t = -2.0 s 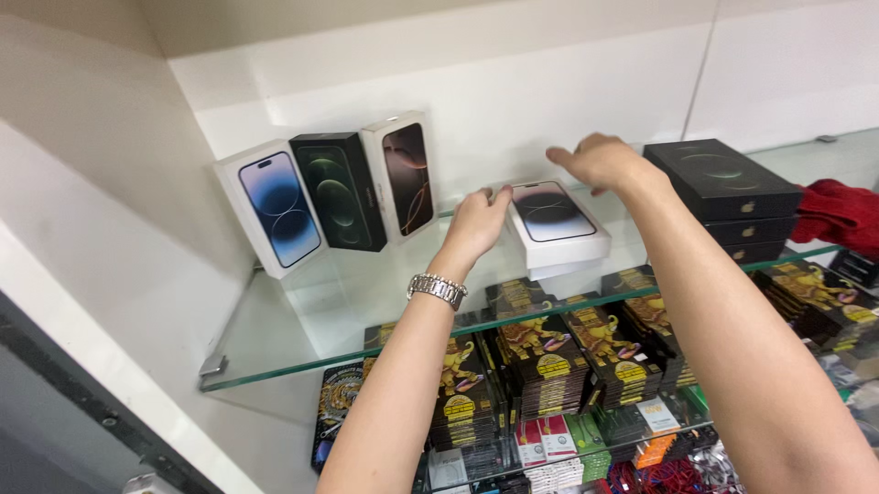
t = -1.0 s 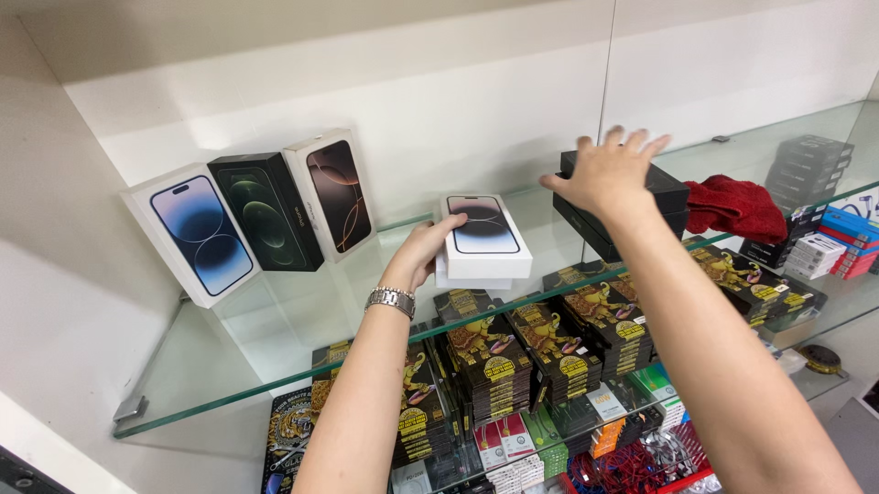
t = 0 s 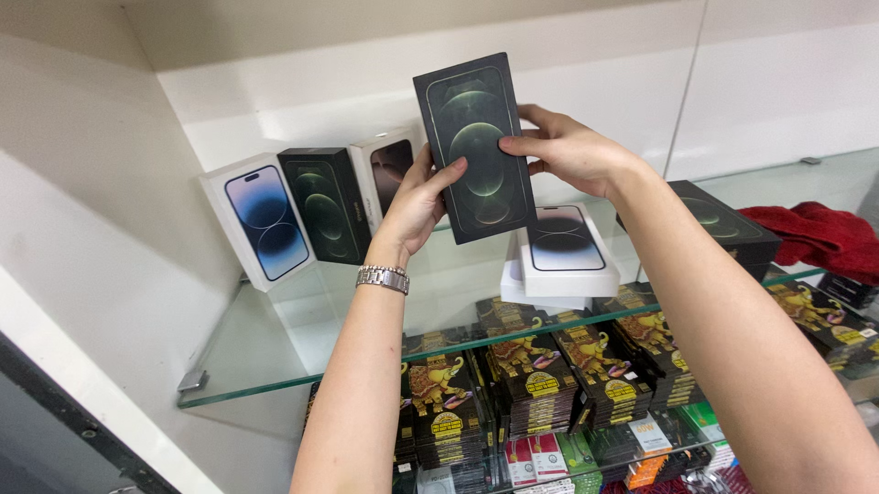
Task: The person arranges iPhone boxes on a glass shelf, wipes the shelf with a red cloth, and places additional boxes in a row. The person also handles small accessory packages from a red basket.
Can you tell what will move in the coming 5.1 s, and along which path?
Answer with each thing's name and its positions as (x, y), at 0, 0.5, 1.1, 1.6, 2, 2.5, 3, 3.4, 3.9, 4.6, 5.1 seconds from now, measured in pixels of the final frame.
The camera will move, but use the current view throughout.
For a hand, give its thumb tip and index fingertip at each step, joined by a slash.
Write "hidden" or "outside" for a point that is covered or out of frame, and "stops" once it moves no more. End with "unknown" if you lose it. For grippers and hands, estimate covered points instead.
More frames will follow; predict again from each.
white iPhone box with purple screen picture: (566, 247) (566, 247) (566, 247) (566, 247) (560, 255) (605, 157) (525, 189) (534, 180) (521, 177) (524, 170) (516, 174)
white iPhone box with silver phone back picture: (529, 287) (529, 287) (529, 287) (529, 287) (536, 300) (491, 276) (412, 269) stops
black iPhone box: (475, 148) (462, 179) (451, 180) (455, 185) (447, 179) stops
left hand: (462, 160)/(444, 140) (440, 237)/(425, 214) (443, 244)/(427, 220) (456, 242)/(443, 221) (521, 229)/(508, 255) (466, 263)/(461, 241) (390, 249)/(393, 247) stops
right hand: (497, 143)/(508, 114) (478, 186)/(484, 156) (467, 186)/(475, 164) (482, 200)/(499, 159) (568, 226)/(585, 249) (625, 152)/(640, 135) (514, 225)/(553, 190) (555, 195)/(555, 180) (558, 176)/(547, 174) (499, 219)/(557, 165) (495, 226)/(544, 171)

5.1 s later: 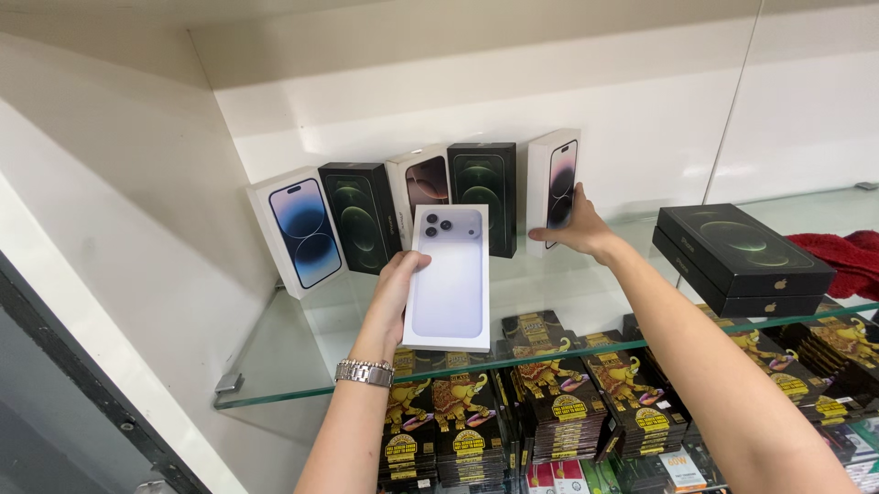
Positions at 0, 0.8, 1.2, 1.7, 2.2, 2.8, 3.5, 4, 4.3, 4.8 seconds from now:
white iPhone box with silver phone back picture: (448, 276) (451, 275) (450, 275) (557, 214) (620, 191) (604, 185) (617, 232) (608, 304) (620, 293) (620, 293)
black iPhone box: (742, 247) (742, 247) (742, 247) (742, 247) (742, 247) (742, 247) (742, 247) (721, 255) (754, 236) (607, 179)
left hand: (423, 257)/(430, 259) (426, 256)/(431, 258) (424, 255)/(431, 256) (533, 212)/(518, 195) (536, 234)/(509, 222) (536, 236)/(510, 243) (550, 206)/(541, 219) (603, 283)/(583, 256) (533, 225)/(515, 224) (522, 231)/(507, 234)
right hand: (529, 239)/(581, 186) (523, 241)/(579, 184) (522, 244)/(580, 180) (585, 243)/(578, 223) (627, 222)/(654, 207) (613, 226)/(631, 211) (621, 243)/(616, 251) (696, 248)/(754, 261) (751, 221)/(771, 239) (623, 192)/(641, 175)

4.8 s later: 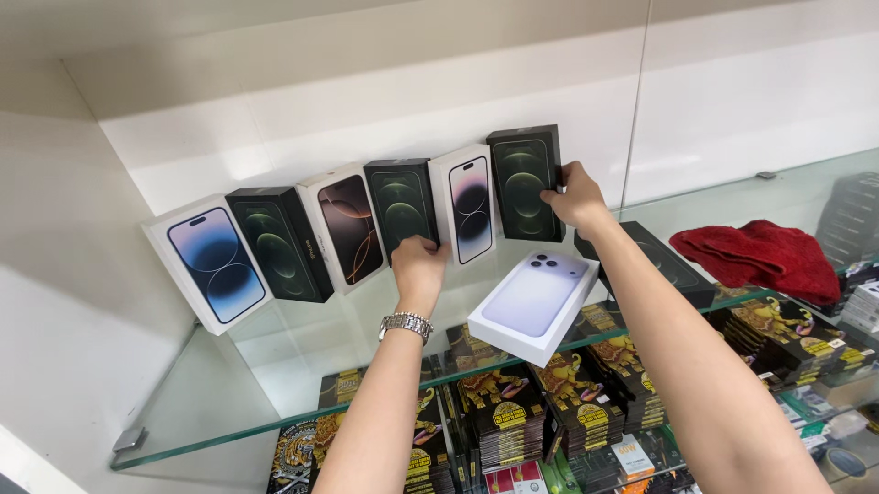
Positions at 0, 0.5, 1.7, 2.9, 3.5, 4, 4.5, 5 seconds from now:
left hand: (448, 244)/(435, 248) (454, 251)/(443, 257) (222, 291)/(164, 299) (471, 247)/(445, 256) (466, 246)/(444, 256) (466, 249)/(448, 255) (477, 256)/(455, 259) (629, 249)/(613, 247)
right hand: (544, 195)/(561, 177) (534, 215)/(552, 185) (321, 296)/(347, 299) (553, 212)/(587, 173) (547, 207)/(559, 187) (545, 208)/(556, 186) (579, 208)/(604, 172) (641, 239)/(680, 242)

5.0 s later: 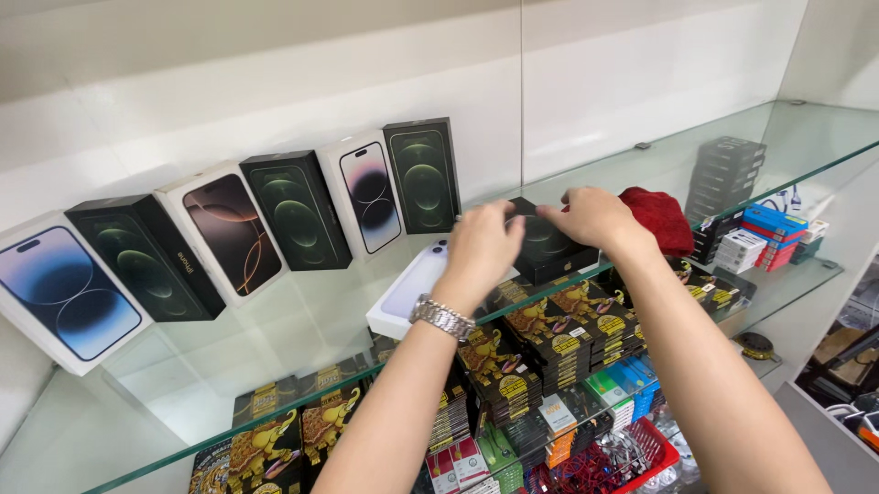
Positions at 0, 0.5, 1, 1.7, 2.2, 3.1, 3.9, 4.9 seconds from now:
white iPhone box with silver phone back picture: (412, 291) (447, 276) (564, 176) (559, 128) (503, 160) (480, 156) stops
black iPhone box: (547, 243) (547, 243) (548, 251) (449, 236) (396, 257) (400, 258) (408, 262) (536, 145)
left hand: (517, 217)/(505, 217) (438, 242)/(423, 243) (502, 205)/(480, 218) (420, 223)/(410, 213) (379, 232)/(381, 228) (386, 233)/(395, 237) (391, 234)/(398, 235) (513, 240)/(497, 222)
right hand: (531, 208)/(566, 207) (467, 260)/(491, 267) (588, 164)/(568, 174) (590, 125)/(571, 116) (532, 157)/(516, 143) (474, 211)/(500, 178) (474, 208)/(502, 174) (549, 174)/(563, 153)

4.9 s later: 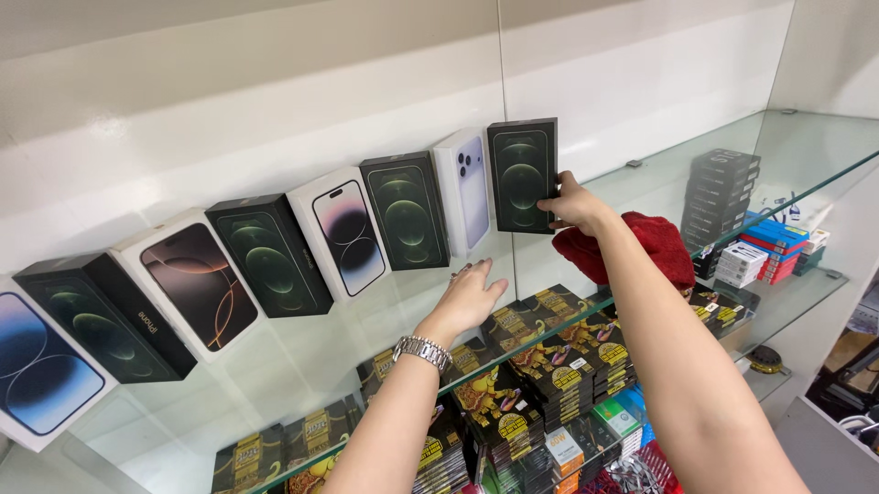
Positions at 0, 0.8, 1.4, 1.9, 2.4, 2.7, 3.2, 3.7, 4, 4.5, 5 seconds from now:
red cloth: (632, 251) (632, 251) (589, 260) (333, 379) outside outside (381, 370) (514, 297) (525, 269) (675, 229) (613, 214)
left hand: (503, 280)/(485, 259) (505, 285)/(483, 261) (481, 286)/(460, 269) (282, 316)/(288, 319) (5, 456)/(39, 447) (68, 413)/(89, 401) (350, 315)/(354, 310) (450, 292)/(443, 292) (475, 292)/(461, 286) (567, 300)/(528, 264) (611, 328)/(543, 276)
right hand: (538, 204)/(552, 181) (529, 201)/(544, 183) (563, 275)/(579, 232) (349, 368)/(367, 322) outside/(137, 444) outside (399, 365)/(391, 327) (514, 299)/(503, 270) (536, 262)/(531, 245) (629, 246)/(635, 223) (588, 222)/(585, 199)

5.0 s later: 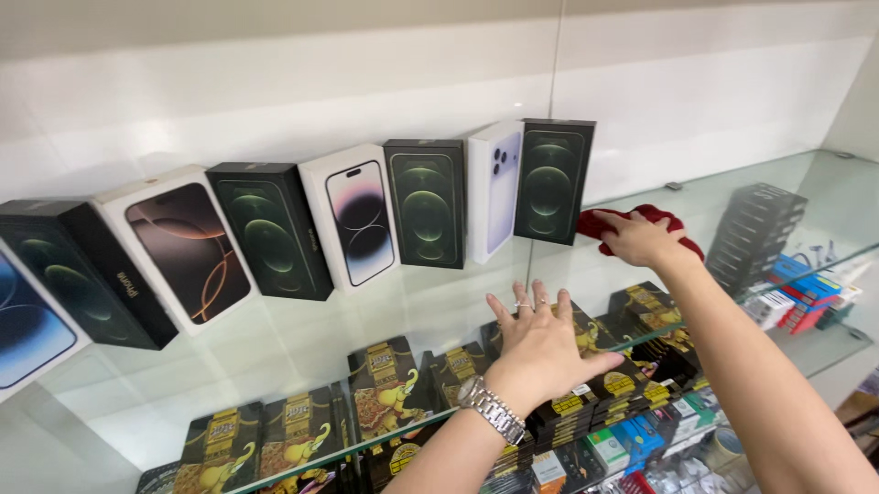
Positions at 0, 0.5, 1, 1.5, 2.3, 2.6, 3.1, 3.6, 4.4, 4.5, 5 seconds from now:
red cloth: (639, 231) (663, 255) (503, 299) (467, 335) (467, 335) (467, 335) (467, 335) (390, 329) (96, 415) (56, 435) (232, 390)
left hand: (621, 360)/(554, 289) (620, 357)/(554, 290) (439, 287)/(420, 267) (458, 281)/(449, 257) (485, 279)/(473, 294) (483, 279)/(471, 294) (442, 250)/(440, 250) (314, 290)/(317, 307) outside/(16, 393) outside/(14, 387) (167, 352)/(182, 349)
right hand: (608, 234)/(608, 208) (632, 261)/(639, 245) (504, 325)/(489, 297) (535, 242)/(558, 219) (558, 219)/(572, 205) (557, 219)/(572, 204) (498, 270)/(511, 248) (363, 380)/(384, 313) outside/(52, 425) outside/(38, 445) (229, 432)/(229, 384)

